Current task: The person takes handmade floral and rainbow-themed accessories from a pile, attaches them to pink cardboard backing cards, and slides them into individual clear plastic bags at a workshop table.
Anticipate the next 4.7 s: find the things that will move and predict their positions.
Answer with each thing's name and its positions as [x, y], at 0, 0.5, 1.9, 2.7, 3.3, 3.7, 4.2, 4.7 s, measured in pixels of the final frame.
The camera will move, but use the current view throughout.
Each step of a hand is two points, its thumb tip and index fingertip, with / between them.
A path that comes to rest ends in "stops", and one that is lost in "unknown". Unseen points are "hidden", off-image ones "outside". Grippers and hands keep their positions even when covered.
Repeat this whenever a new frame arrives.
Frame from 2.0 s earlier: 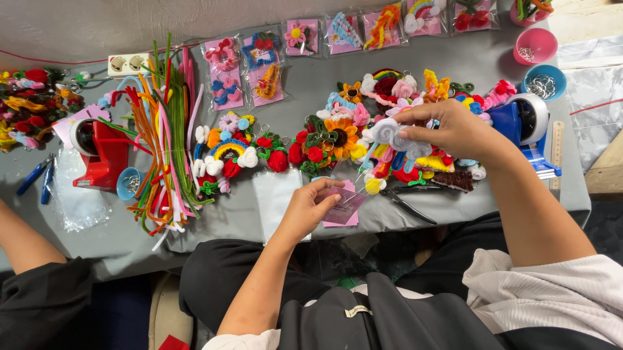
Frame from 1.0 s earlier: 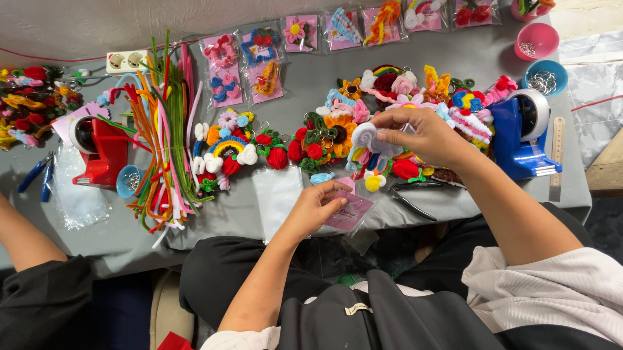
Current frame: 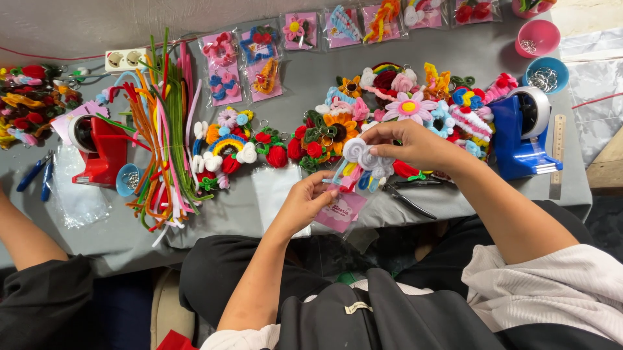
white cloud keychain with rainbow tassels: [362, 162] [352, 165] [346, 163] [338, 171] [345, 177] [346, 176] [345, 175] [339, 174]
clear plastic bag with pink backing card: [341, 207] [339, 202] [335, 172] [331, 176] stops
left hand: [335, 194]/[339, 178] [335, 191]/[337, 174] [309, 168]/[320, 159] [293, 163]/[320, 163] [301, 162]/[331, 165] [301, 162]/[329, 163] [320, 175]/[321, 173] [322, 176]/[320, 174]
right hand: [375, 152]/[361, 145] [366, 161]/[360, 148] [367, 159]/[362, 151] [365, 155]/[358, 151] [362, 171]/[357, 167] [370, 166]/[368, 165] [372, 160]/[368, 162] [369, 170]/[366, 169]

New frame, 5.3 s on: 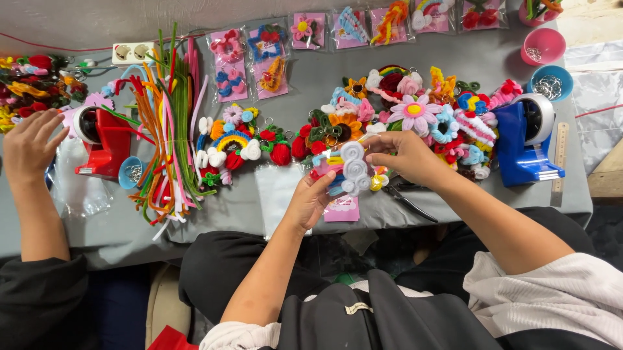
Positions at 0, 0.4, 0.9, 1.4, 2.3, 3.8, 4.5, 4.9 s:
white cloud keychain with rainbow tassels: [348, 169] [351, 176] [352, 171] [352, 163] [352, 159] [345, 153] stops
clear plastic bag with pink backing card: [342, 172] [345, 179] [349, 171] [351, 159] [350, 156] [345, 148] stops
left hand: [331, 175]/[334, 166] [288, 155]/[337, 164] [348, 158]/[350, 153] [333, 144]/[337, 140] [344, 145]/[347, 142] [325, 129]/[326, 130] [328, 128]/[329, 137] [327, 128]/[329, 129]
right hand: [369, 162]/[361, 148] [374, 161]/[364, 151] [373, 157]/[364, 146] [382, 135]/[384, 127] [380, 146]/[377, 146] [375, 143]/[373, 129] [383, 123]/[391, 110] [383, 127]/[380, 121]

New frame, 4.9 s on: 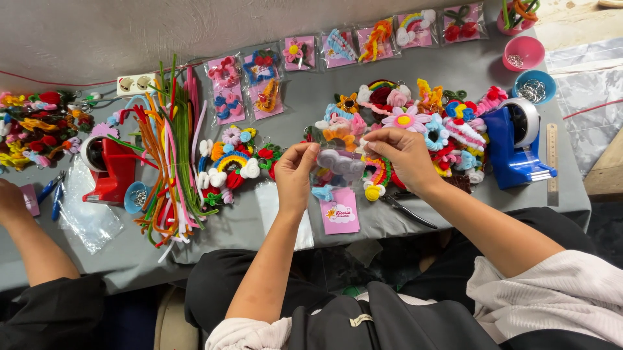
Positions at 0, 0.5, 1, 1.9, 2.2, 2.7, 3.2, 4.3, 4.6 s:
white cloud keychain with rainbow tassels: [338, 166] [345, 172] [351, 170] [334, 149] [333, 150] [344, 163] [340, 168] [343, 162] [341, 160]
clear plastic bag with pink backing card: [338, 162] [344, 173] [351, 173] [335, 152] [334, 152] [344, 164] [340, 170] [343, 165] [341, 163]
left hand: [316, 147]/[318, 147] [323, 152]/[325, 146] [331, 155]/[337, 149] [324, 150]/[322, 139] [318, 150]/[317, 140] [327, 150]/[328, 137] [310, 147]/[320, 145] [323, 154]/[324, 145] [319, 152]/[319, 145]
right hand: [369, 143]/[366, 137] [370, 154]/[364, 150] [373, 142]/[368, 142] [350, 171]/[355, 172] [352, 161]/[354, 154] [366, 141]/[364, 143] [363, 147]/[360, 150] [367, 140]/[365, 147] [370, 138]/[363, 149]

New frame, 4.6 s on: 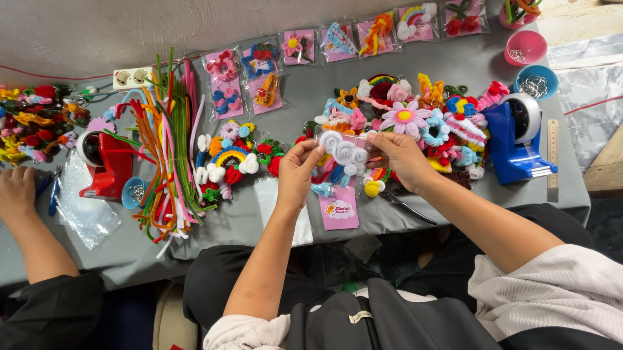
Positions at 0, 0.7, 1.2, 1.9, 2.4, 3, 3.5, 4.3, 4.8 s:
white cloud keychain with rainbow tassels: [342, 157] [339, 151] [336, 151] [338, 152] [335, 149] [339, 152] [337, 152] [351, 168] [356, 176]
clear plastic bag with pink backing card: [342, 159] [338, 154] [335, 154] [337, 154] [334, 152] [338, 154] [337, 154] [352, 168] [357, 175]
left hand: [319, 149]/[320, 142] [314, 146]/[315, 137] [313, 145]/[315, 136] [316, 145]/[317, 137] [311, 145]/[310, 134] [316, 146]/[316, 136] [315, 146]/[316, 137] [344, 168]/[362, 166] [353, 168]/[351, 159]
right hand: [371, 134]/[364, 146] [536, 129]/[536, 121] [558, 167]/[551, 166] [549, 167]/[549, 174] [557, 179]/[553, 182] [551, 181]/[546, 184] [573, 176]/[570, 174] [370, 176]/[357, 126] [374, 174]/[362, 133]

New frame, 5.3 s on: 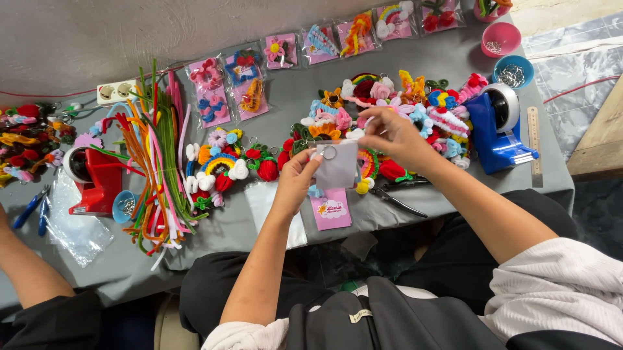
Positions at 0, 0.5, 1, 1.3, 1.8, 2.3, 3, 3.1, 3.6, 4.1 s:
white cloud keychain with rainbow tassels: [336, 165] [329, 148] [336, 150] [335, 148] [331, 146] [332, 148] [333, 150] [333, 151] [339, 153] [343, 151]
clear plastic bag with pink backing card: [336, 164] [329, 147] [336, 149] [335, 147] [331, 145] [332, 147] [333, 149] [333, 150] [339, 152] [343, 150]
left hand: [318, 159]/[321, 152] [309, 152]/[310, 143] [319, 156]/[321, 147] [315, 155]/[318, 145] [310, 154]/[314, 142] [312, 156]/[315, 143] [312, 157]/[315, 145] [312, 157]/[317, 145] [322, 161]/[328, 149] [327, 164]/[332, 151]
right hand: [360, 143]/[359, 117] [334, 177]/[360, 122] [336, 178]/[356, 123] [339, 171]/[361, 120] [365, 148]/[365, 125] [366, 149]/[368, 122] [364, 148]/[365, 126] [363, 147]/[363, 137] [353, 153]/[352, 154] [352, 152]/[353, 151]

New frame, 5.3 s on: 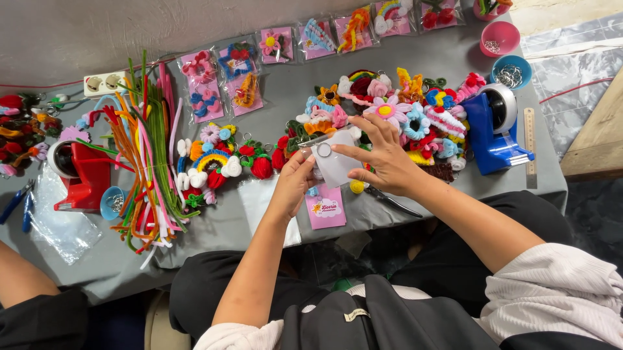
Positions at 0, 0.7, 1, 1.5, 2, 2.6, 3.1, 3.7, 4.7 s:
white cloud keychain with rainbow tassels: [336, 159] [330, 154] [337, 149] [330, 156] [339, 172] [336, 150] [339, 148] [336, 149] [278, 91]
clear plastic bag with pink backing card: [336, 158] [330, 153] [337, 150] [330, 158] [339, 174] [336, 152] [339, 150] [336, 151] [278, 92]
left hand: [310, 158]/[318, 149] [304, 154]/[312, 145] [311, 157]/[314, 145] [318, 161]/[317, 147] [315, 168]/[322, 154] [315, 168]/[312, 154] [323, 171]/[318, 159] [321, 167]/[315, 158] [261, 90]/[263, 84]
right hand: [346, 174]/[333, 147] [353, 160]/[362, 127] [355, 162]/[358, 150] [337, 196]/[339, 173] [354, 151]/[352, 146] [361, 168]/[358, 134] [362, 164]/[361, 130] [358, 168]/[360, 125] [362, 163]/[360, 135]

